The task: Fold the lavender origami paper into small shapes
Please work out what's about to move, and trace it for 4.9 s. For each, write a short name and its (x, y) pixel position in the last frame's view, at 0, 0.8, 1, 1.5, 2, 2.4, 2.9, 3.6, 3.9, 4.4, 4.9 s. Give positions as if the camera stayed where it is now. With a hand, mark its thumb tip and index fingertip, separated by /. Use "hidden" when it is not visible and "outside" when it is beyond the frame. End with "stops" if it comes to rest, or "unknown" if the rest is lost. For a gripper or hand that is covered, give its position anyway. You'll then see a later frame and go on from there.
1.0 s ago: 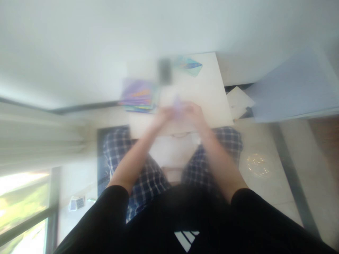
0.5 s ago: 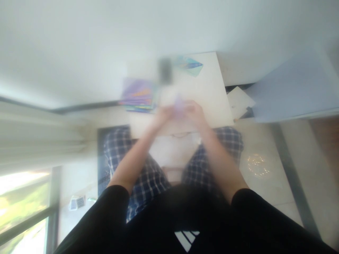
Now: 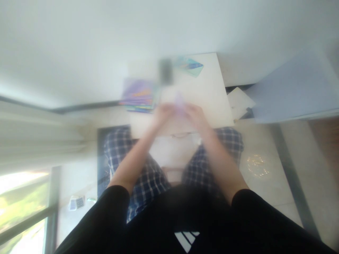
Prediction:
right hand: (181, 106)/(179, 106) (180, 107)/(179, 112) (179, 109)/(177, 109) (181, 109)/(180, 108) (179, 112)/(175, 108) (177, 114)/(175, 111) (179, 109)/(179, 112) (177, 117)/(177, 115) (179, 109)/(178, 111) (178, 108)/(183, 109) (178, 109)/(179, 112)

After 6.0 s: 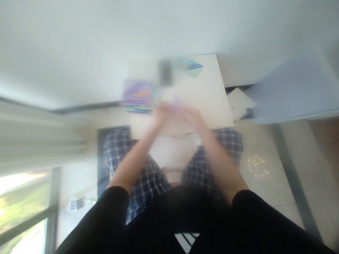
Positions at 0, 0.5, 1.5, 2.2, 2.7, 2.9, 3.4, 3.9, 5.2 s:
lavender origami paper: (176, 107) (178, 104) (178, 104) (176, 112) (176, 114) (176, 116) (176, 117) (181, 110) (177, 107)
left hand: (173, 109)/(172, 108) (177, 110)/(177, 111) (175, 111)/(176, 106) (174, 113)/(175, 115) (173, 107)/(173, 110) (172, 105)/(170, 113) (174, 110)/(172, 110) (178, 112)/(178, 110) (171, 108)/(173, 106)
right hand: (179, 110)/(176, 111) (176, 112)/(180, 110) (180, 109)/(181, 103) (177, 112)/(176, 114) (177, 117)/(176, 117) (175, 118)/(174, 117) (176, 113)/(175, 120) (181, 107)/(179, 110) (183, 107)/(180, 106)

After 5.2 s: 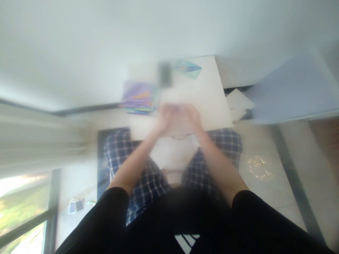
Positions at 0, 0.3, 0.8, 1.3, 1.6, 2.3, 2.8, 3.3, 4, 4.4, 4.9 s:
left hand: (171, 109)/(172, 108) (169, 107)/(171, 107) (169, 108)/(169, 108) (175, 109)/(171, 109) (175, 111)/(175, 110) (175, 113)/(175, 111) (176, 112)/(175, 111) (173, 110)/(174, 112) (176, 113)/(176, 114) (176, 112)/(177, 112) (172, 109)/(171, 109)
right hand: (182, 108)/(179, 107) (185, 106)/(185, 108) (183, 103)/(181, 107) (184, 106)/(180, 105) (178, 111)/(176, 107) (182, 107)/(180, 106) (179, 109)/(179, 107) (180, 109)/(181, 109) (178, 111)/(178, 110) (177, 113)/(177, 113) (175, 113)/(175, 116)

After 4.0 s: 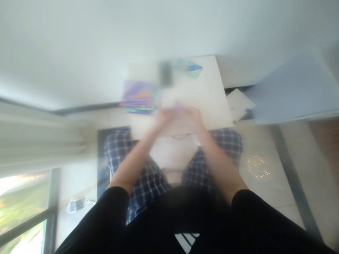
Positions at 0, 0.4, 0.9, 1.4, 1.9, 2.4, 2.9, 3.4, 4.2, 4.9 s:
left hand: (177, 113)/(177, 113) (176, 112)/(177, 111) (173, 109)/(172, 108) (170, 106)/(169, 112) (176, 113)/(178, 113) (179, 114)/(172, 111) (176, 114)/(174, 108) (174, 111)/(176, 111) (172, 110)/(173, 109) (166, 103)/(174, 106)
right hand: (179, 111)/(178, 110) (177, 113)/(177, 113) (176, 113)/(176, 116) (176, 116)/(175, 117) (181, 107)/(180, 113) (180, 109)/(179, 110) (179, 112)/(178, 108) (177, 113)/(180, 109) (180, 111)/(181, 109) (182, 110)/(183, 107)

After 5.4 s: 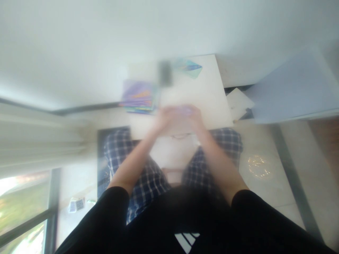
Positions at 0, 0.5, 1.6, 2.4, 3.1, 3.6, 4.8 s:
lavender origami paper: (182, 111) (180, 111) (175, 108) (177, 110) (178, 110) (178, 108) (177, 106)
left hand: (179, 112)/(178, 110) (174, 110)/(174, 109) (169, 108)/(168, 105) (173, 109)/(172, 108) (176, 115)/(175, 99) (170, 109)/(171, 107) (173, 112)/(174, 102)
right hand: (182, 113)/(180, 109) (180, 112)/(180, 110) (185, 106)/(189, 102) (179, 110)/(179, 108) (180, 110)/(177, 104) (180, 110)/(177, 103) (182, 108)/(179, 106)

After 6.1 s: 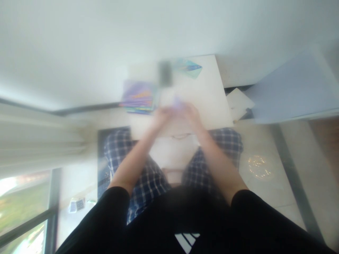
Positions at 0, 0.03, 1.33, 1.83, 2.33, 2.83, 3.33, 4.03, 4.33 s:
lavender origami paper: (177, 105) (177, 105) (177, 107) (179, 108) (173, 105) (172, 105) (177, 109) (177, 113) (179, 114)
left hand: (175, 111)/(175, 111) (175, 112)/(175, 112) (178, 114)/(178, 108) (176, 115)/(177, 113) (172, 111)/(171, 109) (168, 110)/(168, 108) (172, 109)/(175, 109) (174, 111)/(174, 110) (175, 111)/(176, 108)
right hand: (179, 109)/(180, 104) (178, 109)/(180, 104) (179, 111)/(181, 106) (183, 108)/(183, 105) (175, 114)/(174, 114) (173, 117)/(172, 118) (176, 112)/(179, 112) (180, 107)/(181, 117) (180, 107)/(181, 116)

